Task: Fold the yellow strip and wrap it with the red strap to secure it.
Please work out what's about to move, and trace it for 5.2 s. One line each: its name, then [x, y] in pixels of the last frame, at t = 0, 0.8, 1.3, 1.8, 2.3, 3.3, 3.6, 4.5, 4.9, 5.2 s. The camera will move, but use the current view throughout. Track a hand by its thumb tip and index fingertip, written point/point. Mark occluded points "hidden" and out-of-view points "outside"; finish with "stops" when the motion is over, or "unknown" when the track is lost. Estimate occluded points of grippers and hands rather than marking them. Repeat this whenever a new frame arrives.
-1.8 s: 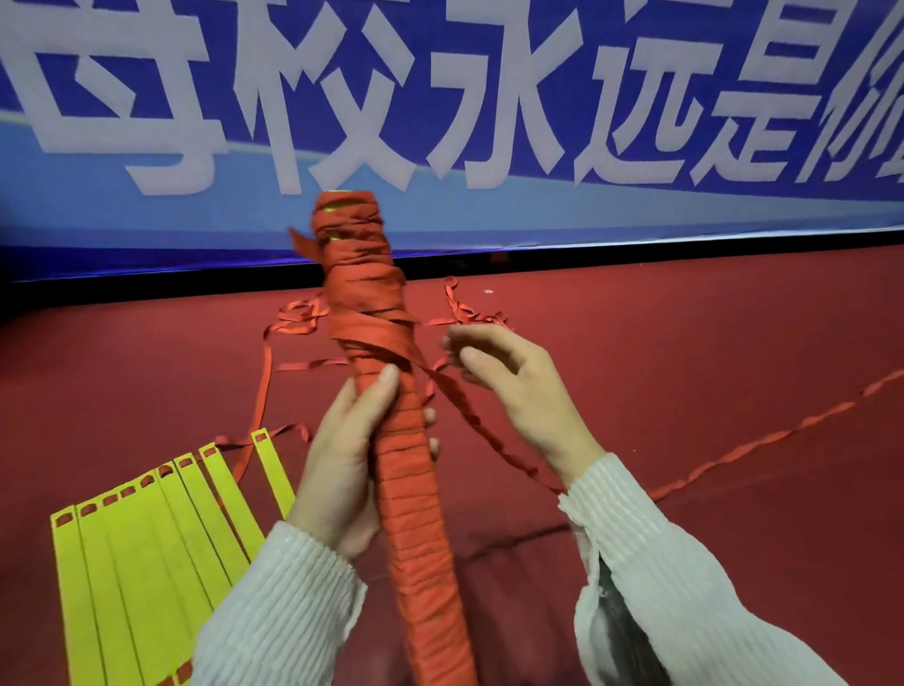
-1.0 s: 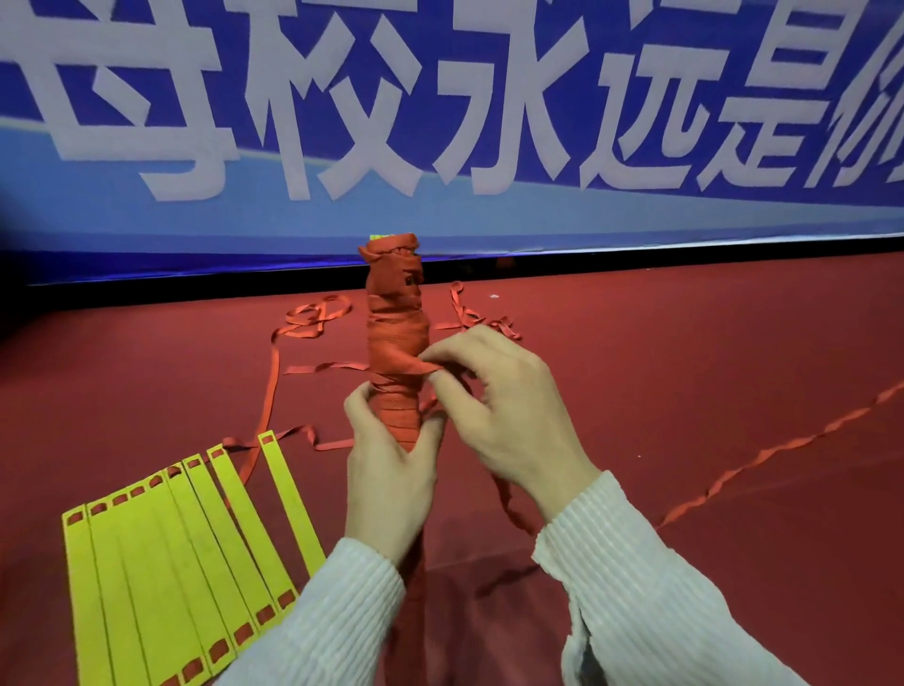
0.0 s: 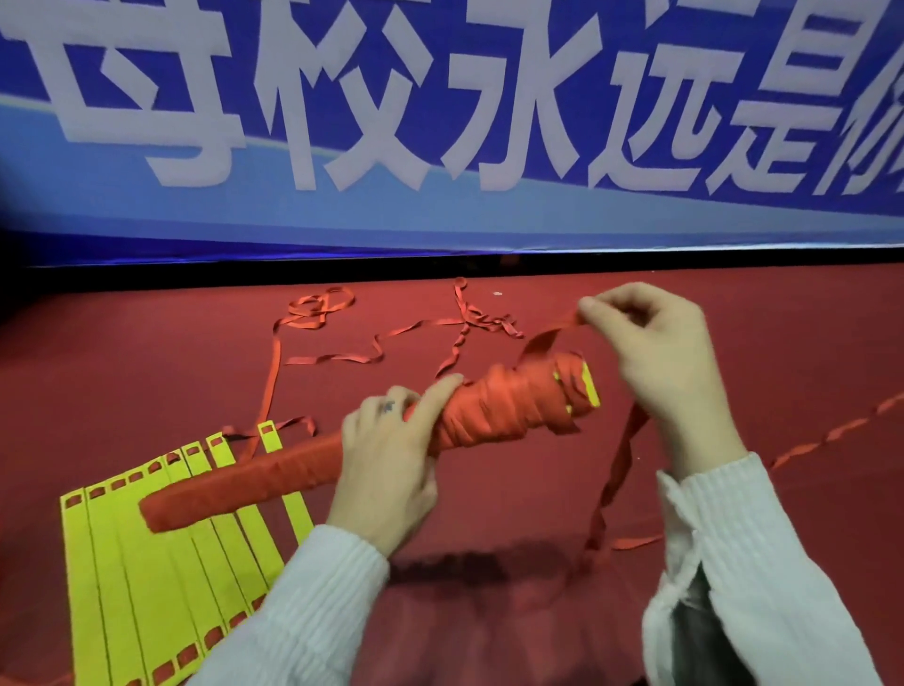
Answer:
yellow strip bundle wrapped in red: [370, 447] [389, 407] [390, 418] [425, 434] [457, 453] [439, 459] [468, 455] [459, 457] stops
long red strap: [613, 488] [467, 520] [524, 519] [497, 498] [514, 512] [540, 501] [521, 504] [684, 520] [702, 502] [700, 511]
left hand: [422, 462]/[452, 370] [408, 418]/[365, 330] [417, 419]/[374, 331] [454, 406]/[426, 345] [468, 394]/[478, 394] [447, 385]/[450, 386] [436, 374]/[511, 432] [438, 371]/[506, 435] [431, 371]/[501, 406] [476, 399]/[482, 404]
right hand: [582, 296]/[586, 315] [414, 387]/[435, 387] [438, 351]/[453, 348] [499, 320]/[507, 327] [520, 331]/[532, 339] [498, 338]/[509, 352] [462, 350]/[481, 347] [452, 350]/[488, 378] [467, 350]/[512, 362] [483, 343]/[503, 363]

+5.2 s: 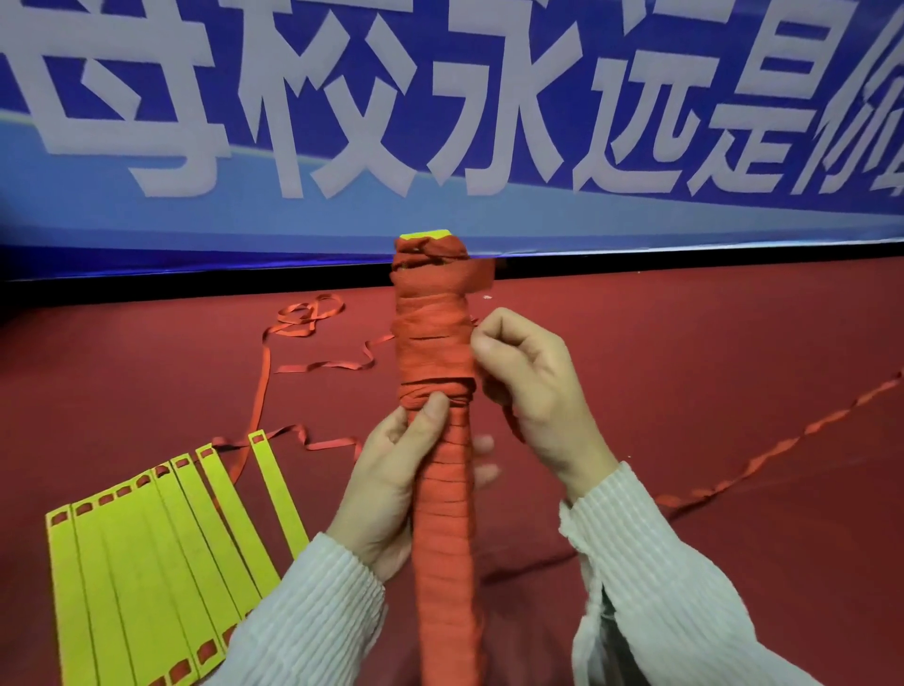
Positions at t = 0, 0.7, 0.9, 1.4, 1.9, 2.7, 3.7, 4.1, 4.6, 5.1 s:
yellow strip bundle wrapped in red: [444, 460] [410, 460] [400, 458] [426, 457] [424, 458] [419, 459] [424, 459] [438, 464] [433, 453] [443, 471]
long red strap: [675, 501] [695, 499] [667, 490] [637, 481] [662, 511] [652, 501] [661, 494] [654, 498] [662, 501] [662, 511]
left hand: [458, 400]/[466, 405] [432, 389]/[437, 397] [411, 386]/[443, 410] [407, 376]/[459, 400] [403, 383]/[451, 399] [402, 378]/[441, 386] [433, 397]/[433, 389] [434, 382]/[465, 411] [423, 388]/[456, 393] [443, 388]/[486, 433]
right hand: [464, 346]/[484, 364] [478, 361]/[464, 347] [493, 348]/[505, 357] [475, 357]/[465, 340] [468, 354]/[454, 338] [485, 365]/[474, 358] [501, 344]/[490, 343] [474, 358]/[456, 351] [504, 360]/[488, 343] [486, 350]/[462, 347]

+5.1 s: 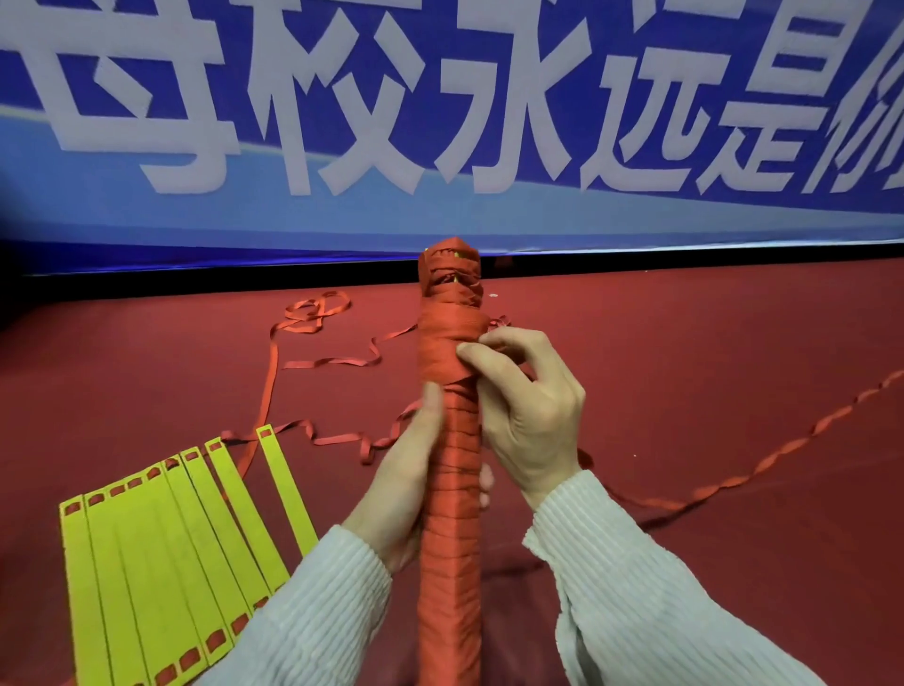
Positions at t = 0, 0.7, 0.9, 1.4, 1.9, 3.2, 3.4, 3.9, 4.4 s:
yellow strip bundle wrapped in red: [453, 464] [422, 453] [436, 449] [424, 444] [425, 449] [434, 439] [443, 428] [427, 435] [445, 434]
long red strap: [671, 505] [666, 515] [663, 511] [531, 465] [525, 488] [553, 454] [544, 454] [555, 440] [679, 498]
left hand: [454, 382]/[495, 427] [462, 405]/[431, 386] [427, 383]/[447, 377] [417, 376]/[409, 370] [417, 388]/[404, 373] [461, 406]/[451, 380] [442, 383]/[468, 377] [477, 419]/[462, 400] [496, 423]/[475, 414]
right hand: [496, 345]/[472, 341] [491, 355]/[468, 347] [479, 364]/[456, 345] [466, 354]/[452, 371] [443, 382]/[449, 402] [481, 363]/[482, 374] [469, 357]/[514, 389] [472, 355]/[509, 372] [461, 355]/[481, 380]

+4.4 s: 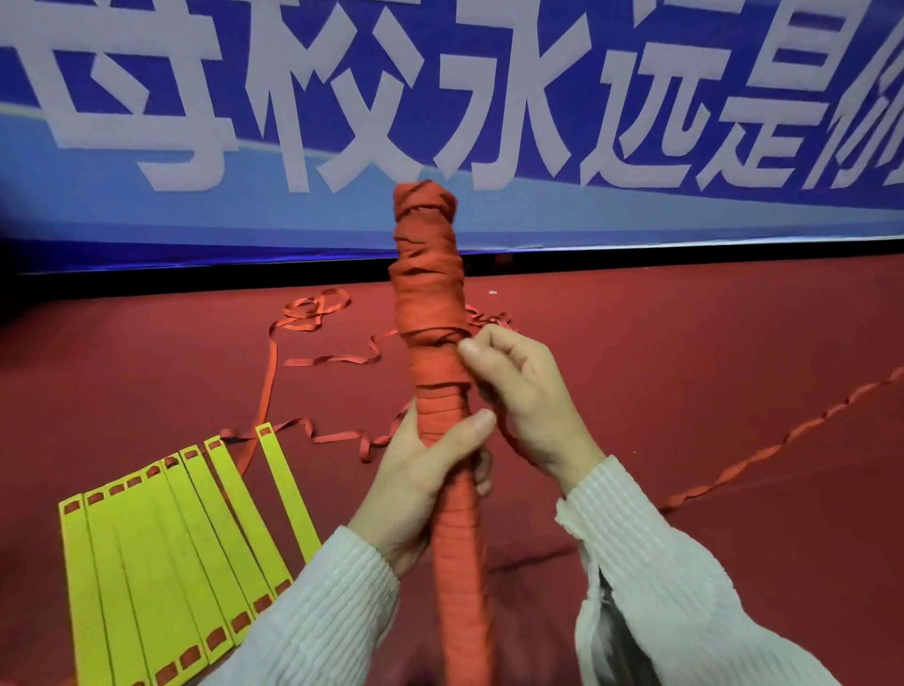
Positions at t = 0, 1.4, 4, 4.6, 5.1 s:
yellow strip bundle wrapped in red: [445, 431] [401, 444] [437, 436] [428, 427] [429, 427]
left hand: [497, 420]/[475, 411] [414, 369]/[429, 387] [430, 377]/[471, 391] [415, 371]/[462, 383] [463, 414]/[448, 390]
right hand: [461, 352]/[481, 378] [497, 360]/[512, 370] [467, 366]/[468, 361] [495, 363]/[492, 354] [476, 373]/[472, 368]

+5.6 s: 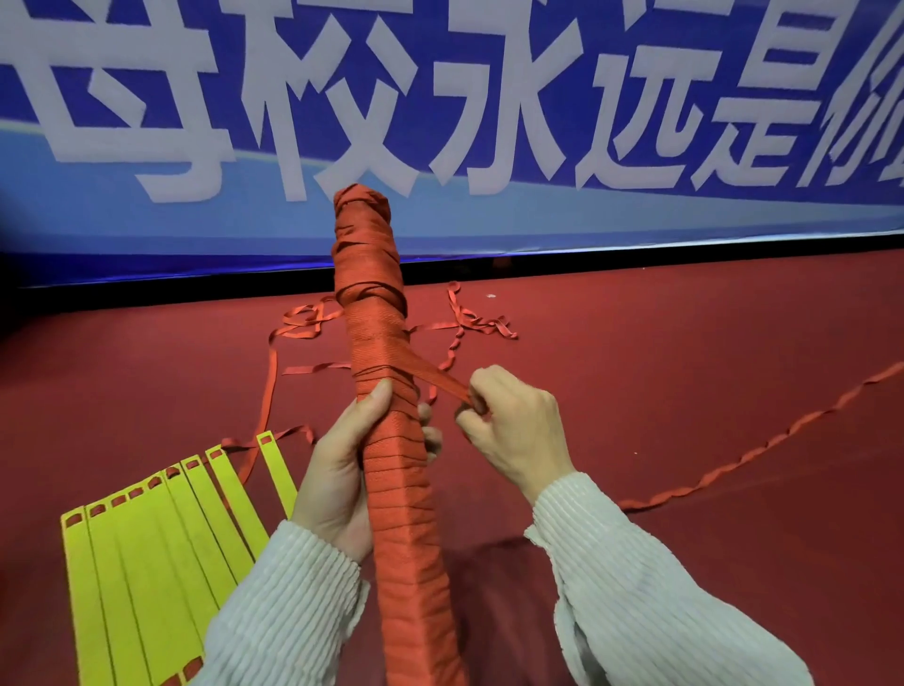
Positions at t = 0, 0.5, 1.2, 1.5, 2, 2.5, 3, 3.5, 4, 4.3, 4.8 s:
yellow strip bundle wrapped in red: [391, 431] [403, 446] [444, 421] [430, 422] [464, 405] [442, 402] [481, 398] [495, 398] [485, 403] [490, 390] [492, 390]
long red strap: [664, 496] [691, 500] [685, 499] [681, 492] [688, 508] [680, 505] [696, 507] [683, 522] [683, 511] [696, 509] [697, 503]
left hand: [396, 383]/[414, 379] [405, 380]/[439, 377] [463, 398]/[465, 378] [471, 428]/[440, 391] [483, 405]/[490, 396] [462, 460]/[488, 444] [510, 470]/[511, 463] [531, 482]/[490, 446] [512, 498]/[516, 469] [528, 487]/[512, 455] [520, 478]/[519, 455]
right hand: [470, 402]/[488, 403] [473, 420]/[461, 388] [442, 361]/[481, 385] [452, 365]/[485, 384] [456, 353]/[457, 360] [440, 337]/[444, 349] [453, 333]/[458, 365] [465, 343]/[482, 356] [469, 363]/[451, 344] [466, 347]/[468, 337] [471, 342]/[461, 335]

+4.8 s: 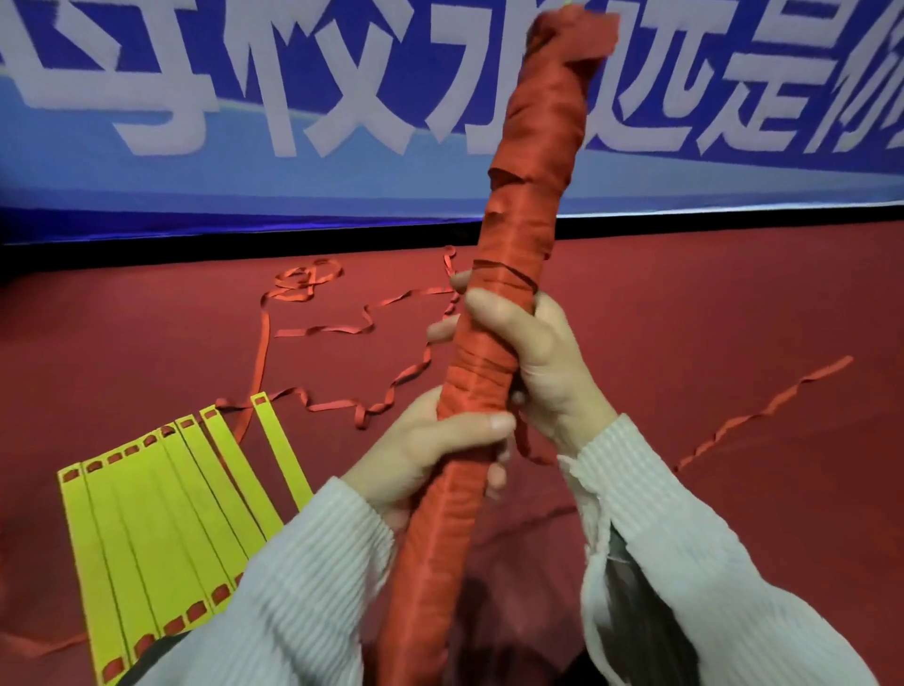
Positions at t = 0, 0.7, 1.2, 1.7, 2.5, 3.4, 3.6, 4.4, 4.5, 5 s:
yellow strip bundle wrapped in red: [487, 347] [478, 359] [491, 337] [490, 349] [518, 320] [524, 322] [540, 301] [523, 288] [503, 279] [432, 302]
long red strap: [686, 460] [522, 467] [663, 466] [527, 438] [672, 472] [546, 439] [549, 445] [559, 468] [575, 492] [504, 452]
left hand: [513, 432]/[512, 411] [496, 431]/[490, 419] [513, 424]/[482, 394] [501, 428]/[510, 406] [527, 424]/[499, 406] [536, 443]/[525, 403] [536, 428]/[508, 398] [522, 402]/[487, 380] [501, 388]/[467, 366] [470, 372]/[459, 366]
right hand: [468, 296]/[457, 291] [459, 308]/[463, 318] [460, 290]/[486, 293] [472, 302]/[483, 314] [481, 303]/[510, 305] [501, 290]/[517, 294] [492, 294]/[524, 298] [486, 289]/[499, 296] [492, 298]/[500, 337] [485, 336]/[482, 330]

